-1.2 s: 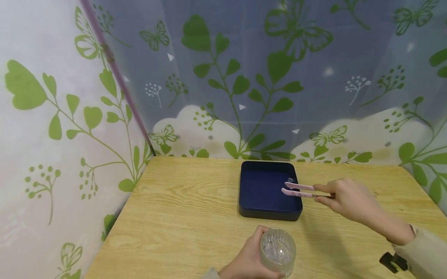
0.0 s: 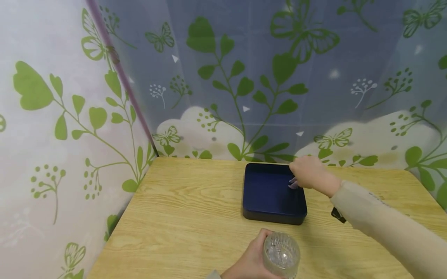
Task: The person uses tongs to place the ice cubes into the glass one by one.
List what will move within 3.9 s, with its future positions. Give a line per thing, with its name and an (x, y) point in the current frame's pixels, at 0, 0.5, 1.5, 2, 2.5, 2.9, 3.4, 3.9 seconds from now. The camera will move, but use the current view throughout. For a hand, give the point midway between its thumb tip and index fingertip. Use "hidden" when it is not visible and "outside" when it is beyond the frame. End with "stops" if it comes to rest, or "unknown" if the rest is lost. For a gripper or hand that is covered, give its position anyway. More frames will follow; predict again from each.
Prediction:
pink-tipped tongs: (295, 182) (296, 186) (308, 195) (316, 237) (319, 257) (319, 255) (336, 224) (366, 205)
small clear ice cube: hidden (287, 189) (277, 190) (277, 226) (279, 245) hidden hidden hidden
right hand: (294, 176) (299, 181) (308, 195) (319, 236) (321, 252) (321, 250) (337, 221) (358, 209)

